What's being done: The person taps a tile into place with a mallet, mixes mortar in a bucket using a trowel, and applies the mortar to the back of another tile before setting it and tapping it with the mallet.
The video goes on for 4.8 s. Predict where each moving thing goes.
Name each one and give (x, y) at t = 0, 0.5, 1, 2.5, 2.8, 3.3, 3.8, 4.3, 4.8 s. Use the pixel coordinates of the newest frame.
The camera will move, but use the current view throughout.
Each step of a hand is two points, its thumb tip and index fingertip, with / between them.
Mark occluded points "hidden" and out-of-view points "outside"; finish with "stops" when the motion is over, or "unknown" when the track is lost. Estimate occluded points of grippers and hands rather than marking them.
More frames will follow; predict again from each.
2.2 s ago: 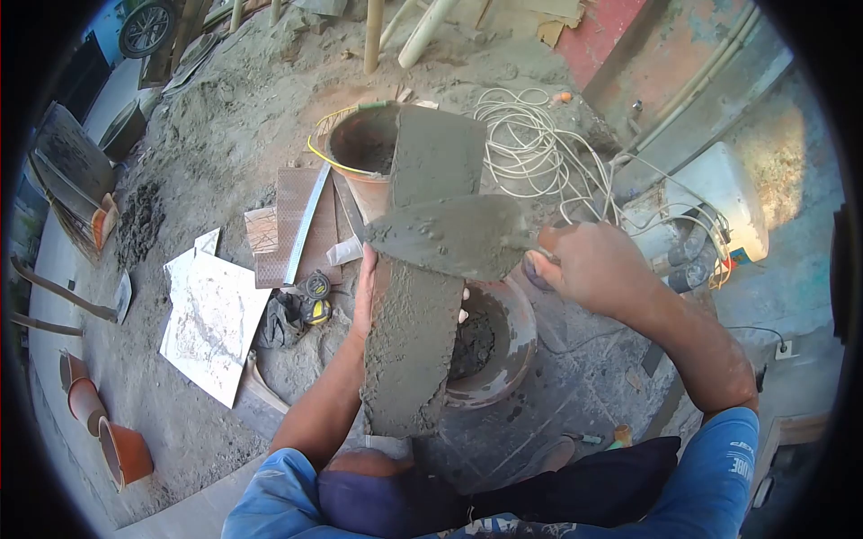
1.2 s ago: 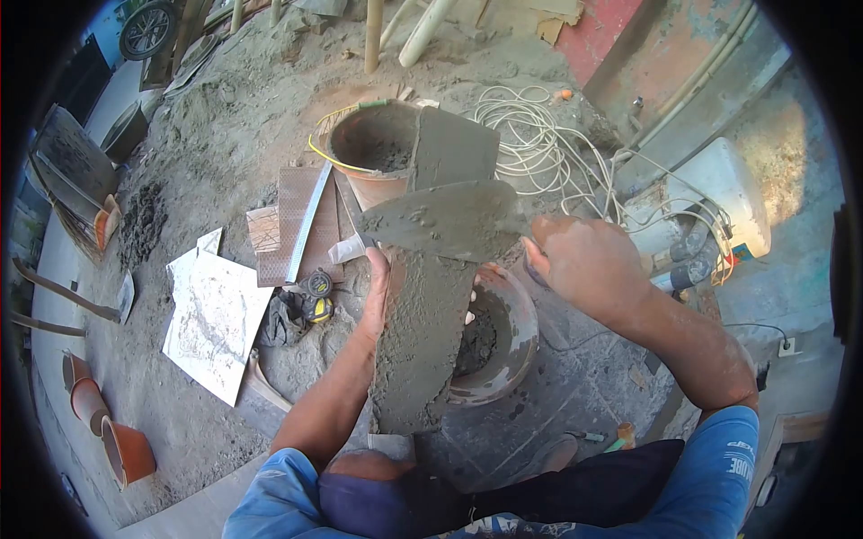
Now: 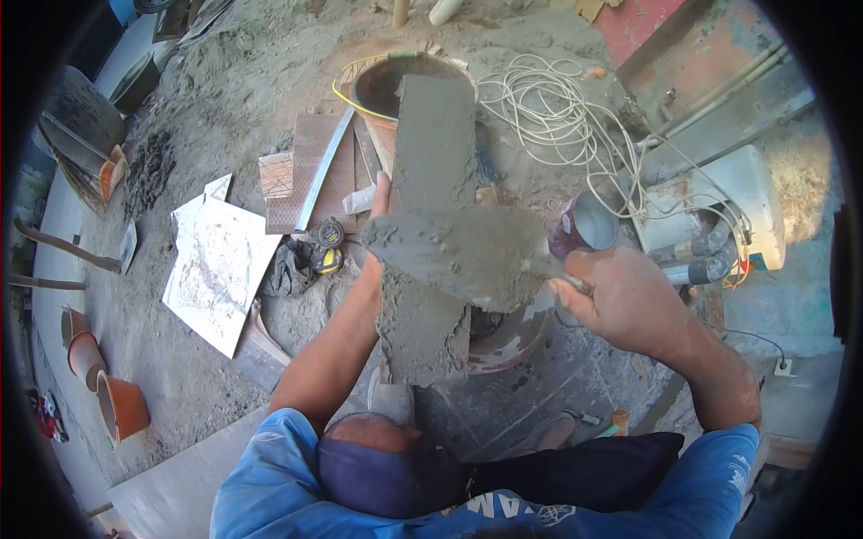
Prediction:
long gray tile: (433, 229) (410, 213) (423, 168) (414, 207) (446, 203) (462, 226) (469, 221) (465, 224) (461, 255)
metal mortar trowel: (479, 256) (495, 287) (479, 248) (614, 376) (540, 308) (533, 177) (538, 144) (596, 89) (551, 123)
left hand: (372, 175)/(449, 168) (357, 159)/(441, 153) (367, 110)/(454, 108) (384, 170)/(433, 172) (392, 153)/(468, 150) (407, 174)/(484, 177) (417, 184)/(488, 187) (409, 188)/(480, 188) (473, 202)/(477, 184)
right hand: (564, 281)/(584, 275) (555, 306)/(570, 304) (557, 265)/(581, 268) (631, 397)/(639, 399) (598, 331)/(617, 328) (596, 206)/(615, 204) (596, 174)/(610, 176) (628, 121)/(640, 127) (622, 153)/(642, 157)

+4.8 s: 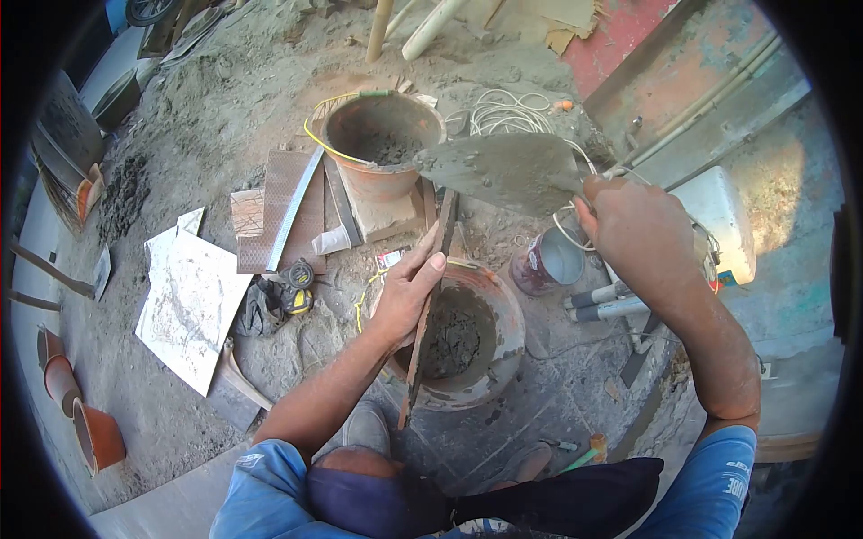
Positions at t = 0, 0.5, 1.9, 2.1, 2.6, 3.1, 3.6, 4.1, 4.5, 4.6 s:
long gray tile: (429, 303) (413, 260) (358, 242) (351, 237) (338, 234) (341, 236) (396, 230) (618, 280) (697, 413) (686, 422)
metal mortar trowel: (516, 172) (532, 151) (451, 335) (448, 397) (450, 417) (468, 301) (483, 341) (537, 384) hidden hidden
left hand: (440, 253)/(444, 231) (370, 224)/(435, 224) (295, 194)/(375, 171) (291, 192)/(370, 172) (277, 191)/(334, 168) (276, 199)/(347, 165) (340, 196)/(421, 169) (659, 228)/(656, 212) (721, 421)/(719, 369) (712, 424)/(712, 374)
right hand: (586, 200)/(606, 201) (592, 192)/(610, 196) (513, 355)/(536, 352) (510, 395)/(533, 389) (507, 415)/(531, 409) (528, 334)/(548, 336) (505, 357)/(508, 351) (609, 430)/(615, 427) (593, 494)/(596, 490) (593, 488)/(596, 483)

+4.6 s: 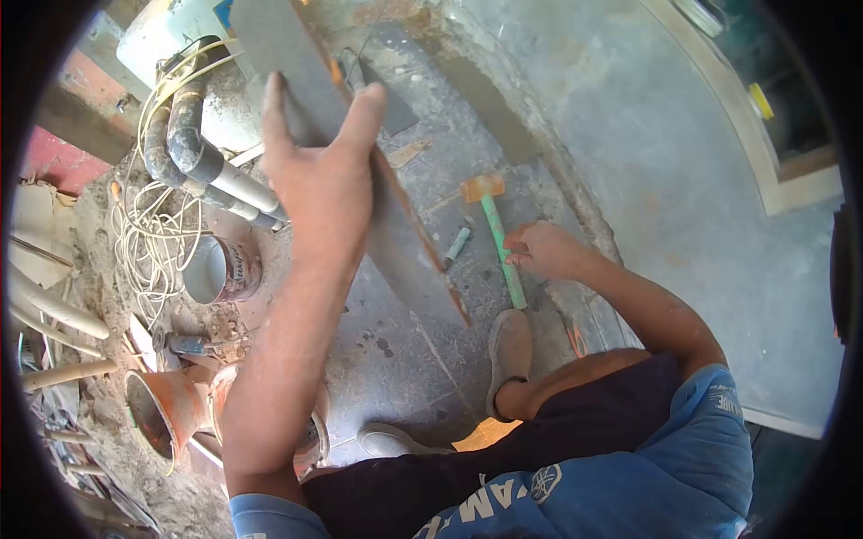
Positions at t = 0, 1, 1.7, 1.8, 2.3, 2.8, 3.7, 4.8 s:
long gray tile: (361, 168) (499, 79) (490, 80) (494, 78) (489, 90) (487, 99) stops
left hand: (378, 92)/(280, 87) (493, 61)/(446, 54) (489, 66)/(444, 56) (493, 68)/(448, 61) (499, 77)/(452, 70) (501, 86)/(457, 77) (449, 56)/(443, 56) (457, 76)/(445, 61)
right hand: (513, 264)/(511, 248) (588, 129)/(587, 130) (515, 139)/(510, 147) (515, 136)/(512, 143) (515, 152)/(520, 159) (522, 159)/(526, 165) stops

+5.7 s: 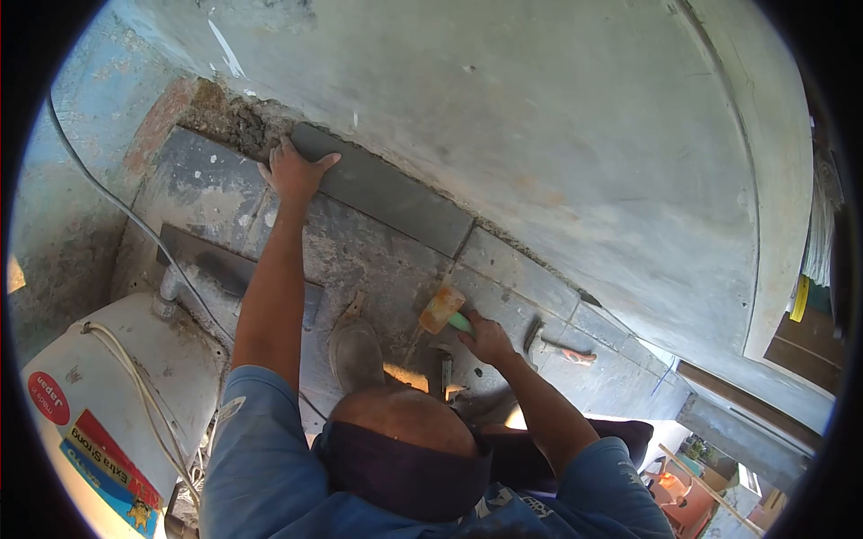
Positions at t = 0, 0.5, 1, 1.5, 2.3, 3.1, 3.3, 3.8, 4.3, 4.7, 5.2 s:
rubber mallet with green handle: (454, 318) (474, 261) (452, 228) (463, 236) (474, 235) (409, 196) (401, 190) (368, 163) (368, 173) (450, 219) (461, 236)
left hand: (337, 159)/(282, 134) (342, 166)/(287, 139) (369, 196)/(316, 148) (367, 198)/(316, 147) (366, 198)/(316, 148) (368, 210)/(316, 188) (373, 217)/(317, 191) (378, 216)/(313, 185) stops
right hand: (459, 334)/(468, 318) (477, 284)/(485, 257) (450, 257)/(458, 228) (463, 259)/(472, 229) (463, 263)/(470, 232) (424, 248)/(437, 239) (416, 241)/(432, 238) (382, 211)/(399, 207) (393, 219)/(413, 217) (464, 260)/(476, 255) (490, 281)/(500, 277)

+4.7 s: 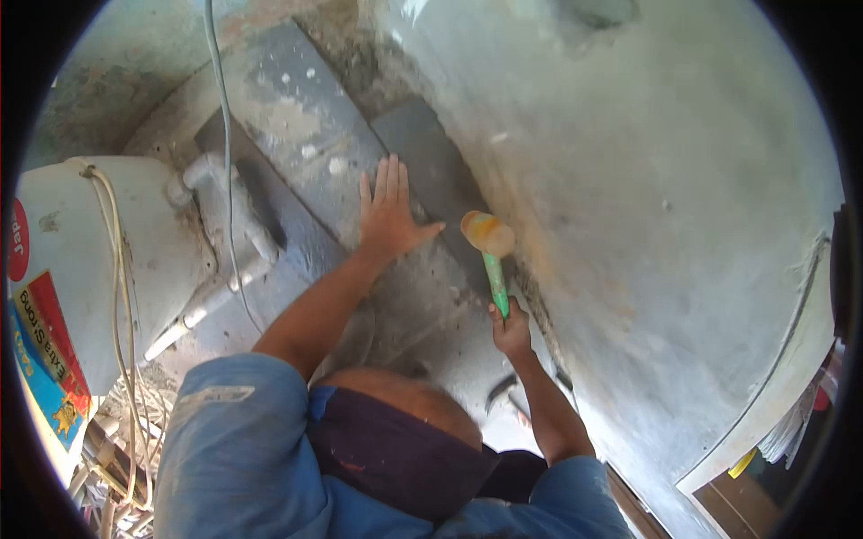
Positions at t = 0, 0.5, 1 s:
rubber mallet with green handle: (492, 256) (497, 277) (438, 328)
left hand: (441, 224)/(401, 161) (444, 227)/(406, 164) (438, 204)/(399, 140)
right hand: (491, 300)/(501, 300) (501, 329)/(509, 328) (444, 358)/(465, 332)

